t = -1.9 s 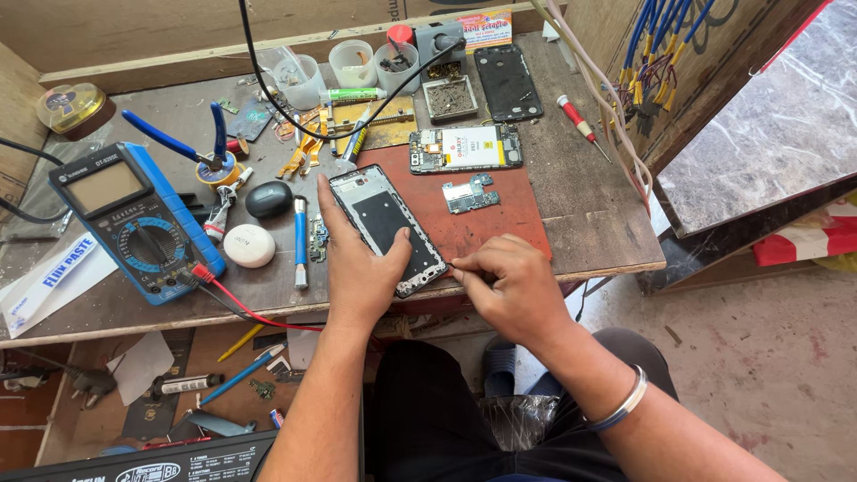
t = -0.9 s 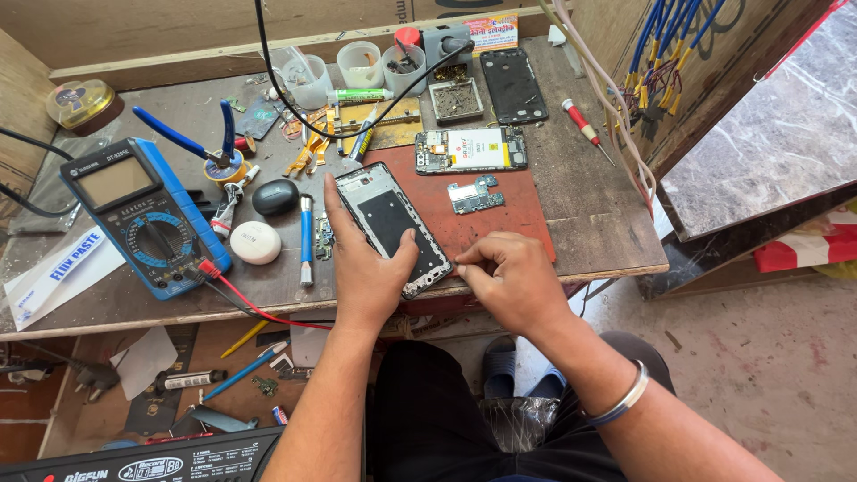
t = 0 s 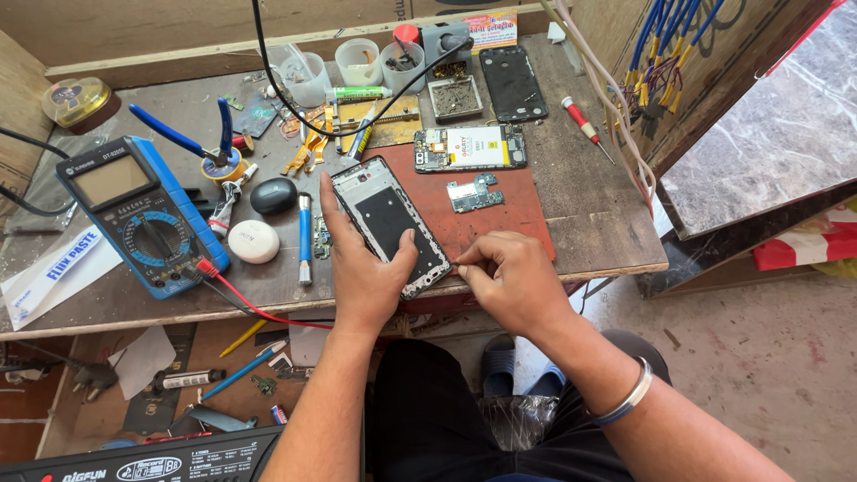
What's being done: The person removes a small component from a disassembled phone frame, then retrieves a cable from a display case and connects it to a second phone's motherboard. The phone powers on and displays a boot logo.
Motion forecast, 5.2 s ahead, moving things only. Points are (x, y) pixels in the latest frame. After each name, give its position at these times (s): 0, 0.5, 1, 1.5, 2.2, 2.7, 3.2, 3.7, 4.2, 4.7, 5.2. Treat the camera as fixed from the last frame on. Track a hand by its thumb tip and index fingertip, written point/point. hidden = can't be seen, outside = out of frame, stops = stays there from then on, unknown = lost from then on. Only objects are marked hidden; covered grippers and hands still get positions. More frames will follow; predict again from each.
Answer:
left hand: (407, 237)/(318, 173) (409, 238)/(318, 170) (406, 236)/(319, 172) (405, 234)/(328, 163) (397, 241)/(336, 179) (395, 239)/(341, 176) (390, 232)/(345, 180) (403, 232)/(368, 182) (416, 234)/(383, 187) stops
right hand: (464, 266)/(464, 262) (465, 270)/(466, 265) (468, 262)/(471, 254) (506, 277)/(481, 260) (471, 284)/(452, 272) (442, 262)/(461, 287) (452, 261)/(444, 259) (463, 241)/(476, 263) (494, 259)/(488, 253) (473, 282)/(473, 272) (471, 282)/(471, 275)

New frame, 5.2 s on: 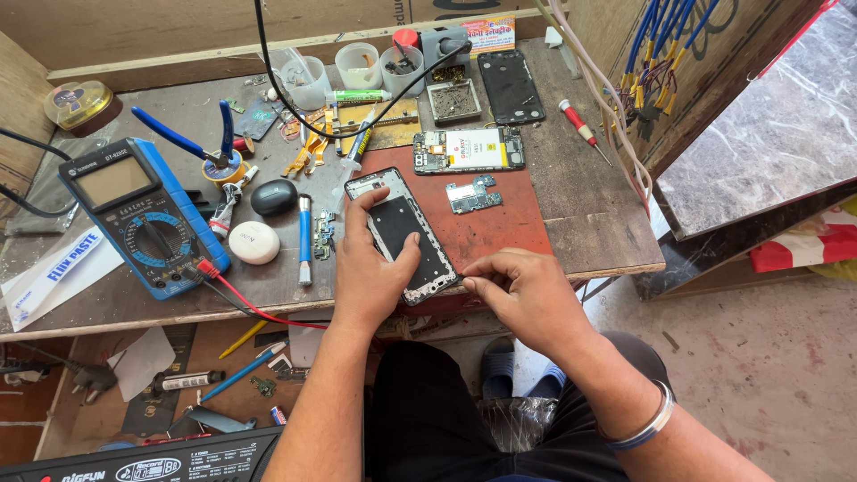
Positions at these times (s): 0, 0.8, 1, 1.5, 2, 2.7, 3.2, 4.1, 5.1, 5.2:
disassembled phone frame, silver with black centre panel: (400, 234) (401, 233) (402, 234) (402, 234) (403, 235) (403, 236) (401, 236) (401, 236) (383, 229) (381, 228)
left hand: (414, 237)/(385, 192) (417, 240)/(387, 197) (417, 242)/(388, 200) (418, 240)/(389, 201) (417, 242)/(388, 202) (419, 245)/(391, 211) (419, 245)/(391, 214) (420, 247)/(392, 218) (396, 233)/(365, 207) (393, 233)/(362, 207)
right hand: (470, 282)/(470, 276) (470, 282)/(470, 274) (468, 282)/(469, 274) (468, 278)/(469, 271) (469, 280)/(470, 275) (470, 283)/(471, 278) (469, 282)/(471, 277) (469, 283)/(473, 277) (491, 263)/(472, 261) (487, 264)/(465, 266)

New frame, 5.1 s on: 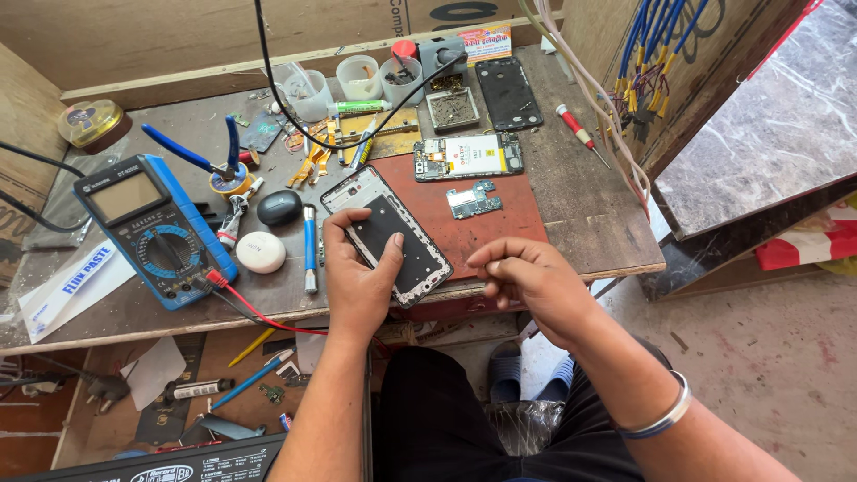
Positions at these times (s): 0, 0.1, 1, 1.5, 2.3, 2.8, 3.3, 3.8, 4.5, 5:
disassembled phone frame, silver with black centre panel: (386, 236) (384, 235) (378, 235) (378, 233) (385, 237) (402, 243) stops
left hand: (399, 239)/(368, 214) (396, 239)/(365, 215) (396, 243)/(364, 222) (395, 237)/(360, 218) (394, 235)/(364, 213) (402, 237)/(341, 177) stops
right hand: (493, 266)/(474, 266) (490, 268)/(468, 270) (449, 261)/(458, 261) (454, 274)/(468, 269) (492, 287)/(472, 264) (478, 278)/(474, 267) (472, 286)/(470, 277) (473, 286)/(471, 277) (453, 259)/(456, 253) (447, 254)/(450, 248)

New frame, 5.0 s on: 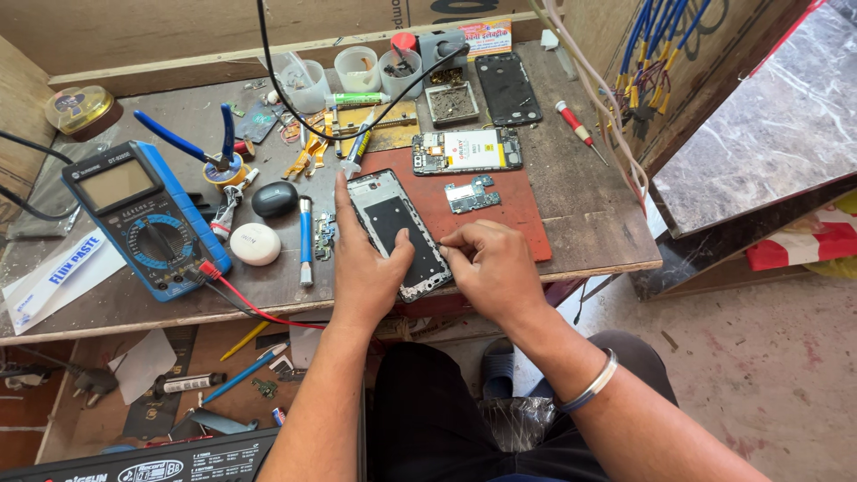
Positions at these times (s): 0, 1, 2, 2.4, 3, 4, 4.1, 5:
right hand: (444, 249)/(447, 243) (445, 251)/(445, 232) (443, 244)/(445, 234) (430, 218)/(430, 210) (426, 205)/(428, 197) (416, 182)/(416, 175) (414, 181)/(415, 175) (420, 190)/(421, 184)

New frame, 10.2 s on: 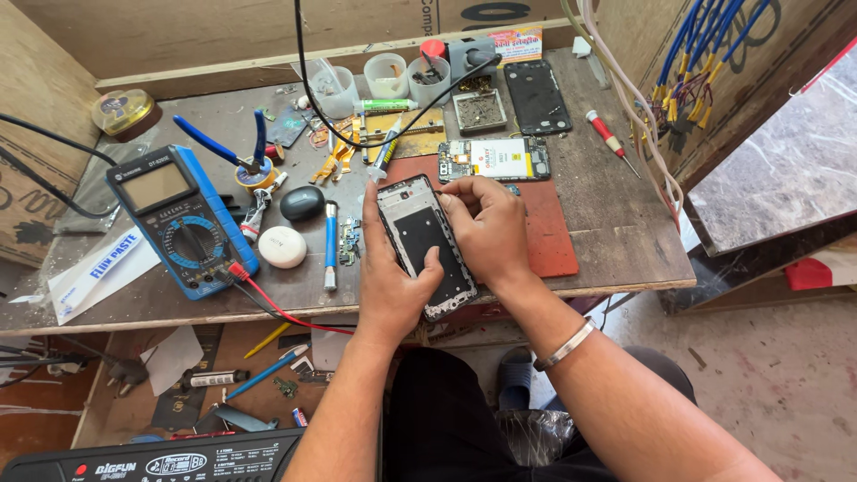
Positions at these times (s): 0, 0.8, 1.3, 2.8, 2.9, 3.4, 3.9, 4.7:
disassembled phone frame, silver with black centre panel: (426, 246) (420, 254) (431, 264) (428, 276) (428, 274) (423, 285) (418, 279) (391, 262)
left hand: (434, 257)/(366, 183) (419, 255)/(364, 181) (434, 268)/(386, 186) (429, 272)/(397, 191) (427, 270)/(394, 190) (421, 277)/(403, 197) (404, 270)/(384, 189) (437, 279)/(391, 214)
right hand: (445, 194)/(445, 192) (460, 196)/(443, 185) (457, 197)/(456, 219) (468, 198)/(459, 214) (471, 199)/(454, 209) (462, 199)/(466, 224) (463, 204)/(462, 221) (459, 205)/(458, 221)

